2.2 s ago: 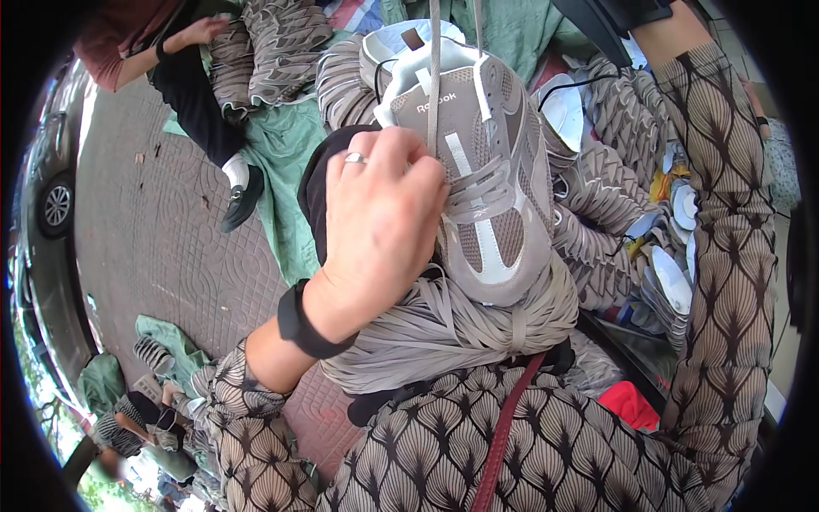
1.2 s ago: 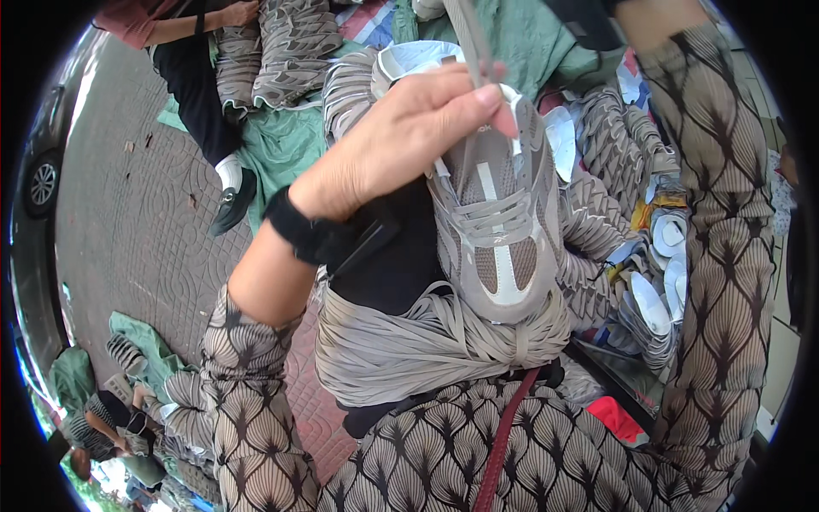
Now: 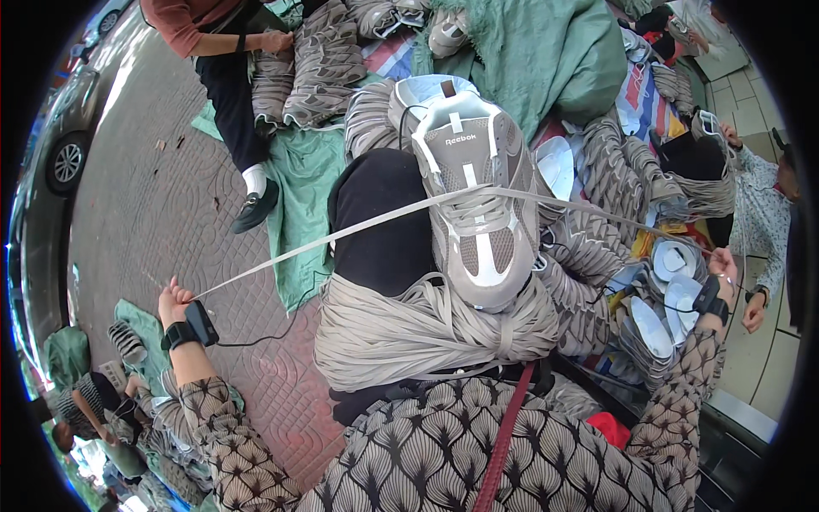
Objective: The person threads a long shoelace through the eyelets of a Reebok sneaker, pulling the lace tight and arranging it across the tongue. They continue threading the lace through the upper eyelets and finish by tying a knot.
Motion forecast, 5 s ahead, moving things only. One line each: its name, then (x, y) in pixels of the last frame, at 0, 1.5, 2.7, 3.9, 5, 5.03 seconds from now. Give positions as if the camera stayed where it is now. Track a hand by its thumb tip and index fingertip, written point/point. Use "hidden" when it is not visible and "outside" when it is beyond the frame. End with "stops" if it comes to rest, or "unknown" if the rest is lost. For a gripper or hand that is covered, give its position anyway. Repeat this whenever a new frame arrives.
left hand: (162, 284)/(172, 275) (432, 203)/(433, 187) (459, 70)/(456, 75) (447, 180)/(446, 165) (424, 216)/(442, 191) (426, 215)/(445, 190)
right hand: (722, 237)/(722, 232) (500, 179)/(522, 187) (478, 46)/(474, 55) (466, 18)/(459, 39) outside/(478, 11) outside/(470, 6)

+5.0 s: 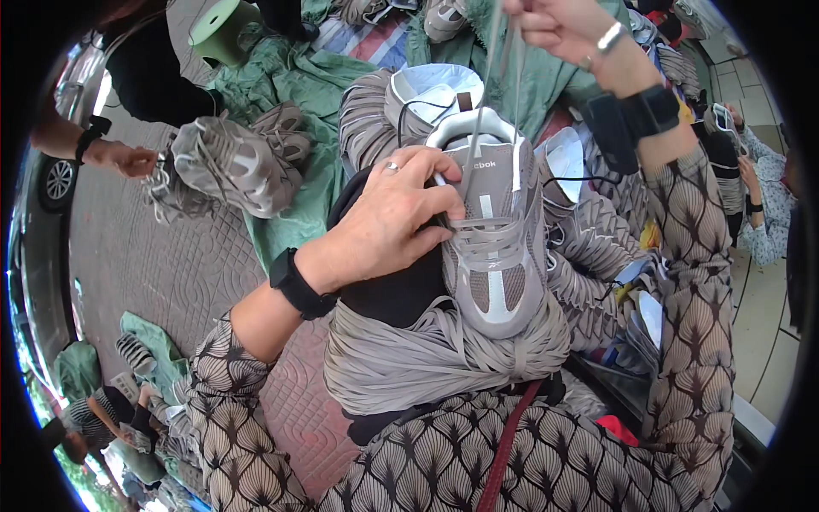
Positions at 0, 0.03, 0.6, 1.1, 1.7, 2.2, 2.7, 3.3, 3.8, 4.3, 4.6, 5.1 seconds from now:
grey Reebok sneaker: (491, 224) (491, 223) (509, 226) (496, 236) (496, 236) (496, 236) (496, 236) (489, 238) (492, 238) (503, 235) (512, 244) (511, 247)
flat grey shoelace: (489, 234) (489, 233) (515, 233) (488, 228) (503, 265) (502, 263) (495, 265) (482, 230) (482, 225) (482, 218) (489, 226) (470, 205)
left hand: (437, 238)/(457, 213) (439, 237)/(461, 212) (484, 235)/(494, 221) (463, 163)/(450, 162) (562, 44)/(551, 111) (424, 186)/(436, 207) (444, 154)/(446, 94) (458, 202)/(448, 194) (455, 193)/(447, 190) (460, 189)/(450, 186) (483, 192)/(467, 191) (404, 113)/(408, 90)
right hand: outside outside outside outside (576, 49)/(540, 14) (556, 150)/(546, 176) (460, 213)/(472, 224) (510, 225)/(494, 208) (523, 215)/(496, 201) (533, 221)/(509, 199) (511, 206)/(508, 181) (644, 190)/(636, 175)

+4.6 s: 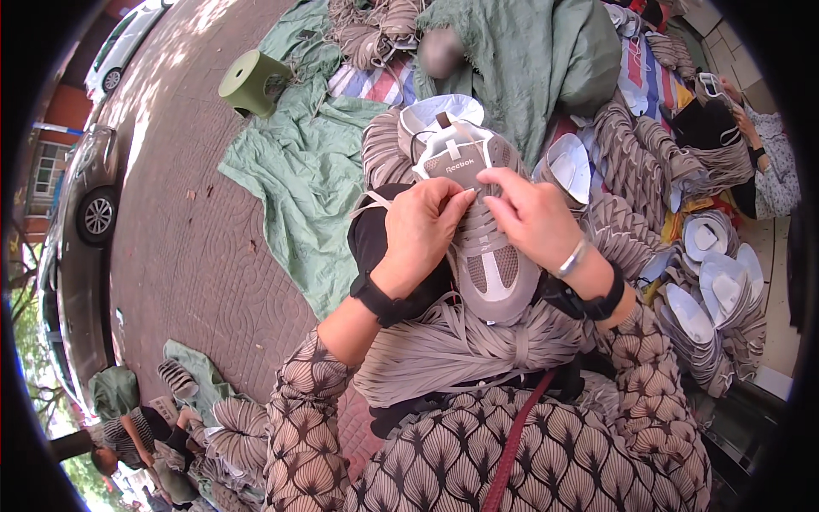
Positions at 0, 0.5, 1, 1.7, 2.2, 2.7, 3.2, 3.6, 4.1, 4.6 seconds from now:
flat grey shoelace: (476, 223) (467, 213) (469, 221) (460, 228) (458, 215) (500, 207) (472, 229) (479, 224) (475, 224) (477, 216)
left hand: (467, 195)/(456, 198) (393, 141)/(394, 123) (458, 138)/(461, 141) (341, 233)/(331, 254) (342, 247)/(345, 266) (486, 225)/(467, 236) (458, 219)/(450, 211) (453, 205)/(443, 199) (449, 208)/(440, 199) (445, 203)/(446, 192)
right hand: (490, 201)/(485, 182) (622, 166)/(612, 155) (665, 241)/(663, 236) (381, 194)/(371, 188) (637, 118)/(595, 85) (577, 178)/(573, 165) (484, 215)/(487, 213) (498, 185)/(497, 179) (478, 187)/(482, 178) (492, 173)/(490, 161)

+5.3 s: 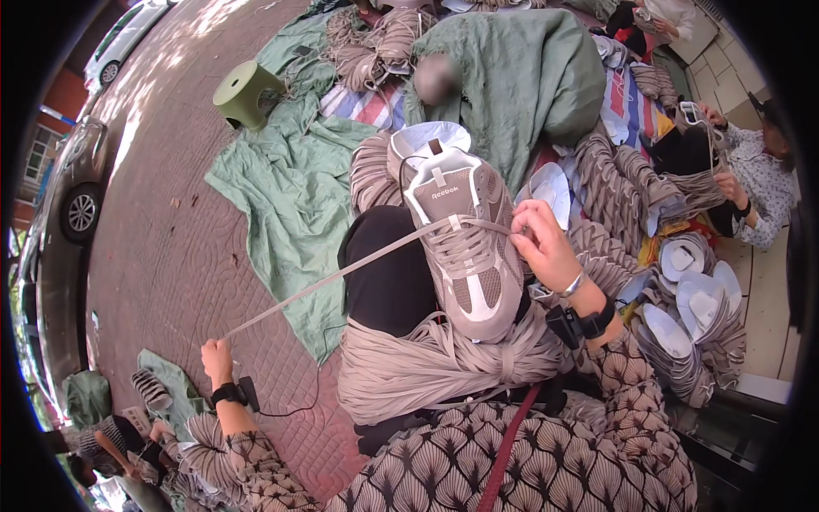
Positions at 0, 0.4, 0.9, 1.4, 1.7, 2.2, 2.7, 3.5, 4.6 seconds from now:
flat grey shoelace: (459, 238) (475, 237) (489, 234) (471, 238) (473, 237) (470, 238) (466, 239) stops
left hand: (219, 344)/(220, 348) (220, 322)/(223, 321) (286, 232)/(286, 222) (427, 238)/(420, 238) (434, 235)/(427, 233) (432, 235)/(423, 233) (431, 237)/(430, 219) (437, 193)/(427, 200) (434, 192)/(432, 195)
right hand: (520, 235)/(521, 225) (610, 227)/(608, 221) (672, 212)/(666, 205) (556, 188)/(552, 183) (523, 204)/(524, 202) (513, 210)/(519, 211) (503, 215)/(503, 207) (444, 112)/(452, 123) (454, 128)/(442, 140)

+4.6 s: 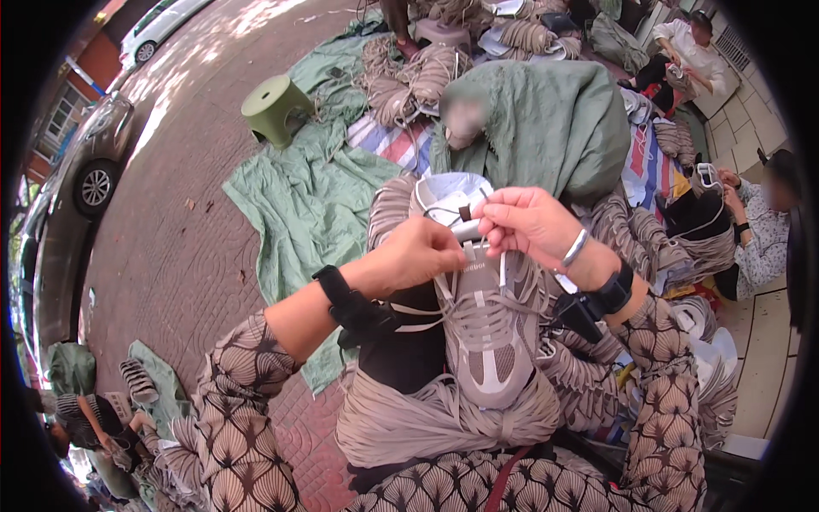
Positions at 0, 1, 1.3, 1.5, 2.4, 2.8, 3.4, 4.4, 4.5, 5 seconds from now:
flat grey shoelace: (484, 317) (471, 314) (478, 314) (481, 311) (482, 308) (484, 313) (478, 307) (477, 315) (474, 319) (476, 297)
left hand: (458, 260)/(455, 262) (437, 55)/(453, 72) (452, 90)/(446, 97) (446, 289)/(438, 273) (443, 152)/(466, 182) (394, 141)/(420, 160) (381, 171)/(405, 189) (423, 67)/(446, 60) (471, 49)/(484, 47) (239, 261)/(246, 246)
right hand: (487, 202)/(473, 210) (476, 80)/(463, 95) (468, 141)/(460, 167) (482, 156)/(468, 177) (471, 125)/(481, 131) (508, 292)/(512, 273) (508, 278)/(515, 272) (508, 235)/(494, 238) (469, 216)/(454, 221) (707, 203)/(705, 203)

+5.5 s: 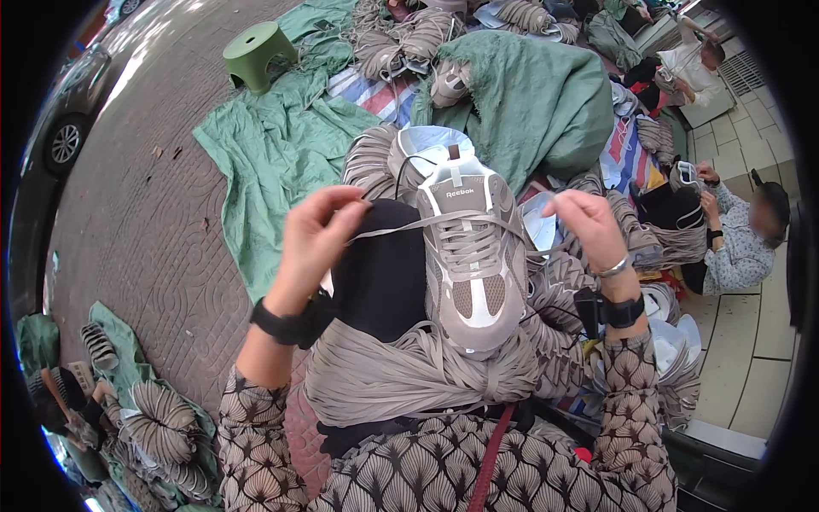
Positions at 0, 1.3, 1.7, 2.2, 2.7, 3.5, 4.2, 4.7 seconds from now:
flat grey shoelace: (467, 238) (471, 242) (468, 243) (471, 243) (469, 257) (466, 246) stops
left hand: (355, 209)/(358, 192) (418, 224)/(415, 225) (422, 227)/(417, 229) (426, 214)/(431, 199) (438, 224)/(432, 222) (443, 53)/(452, 61) (367, 164)/(373, 177) (470, 202)/(472, 193)
right hand: (562, 202)/(551, 214) (510, 205)/(511, 217) (501, 203)/(506, 206) (504, 210)/(501, 188) (494, 222)/(504, 217) (451, 78)/(436, 91) (585, 137)/(573, 150) (510, 202)/(520, 205)

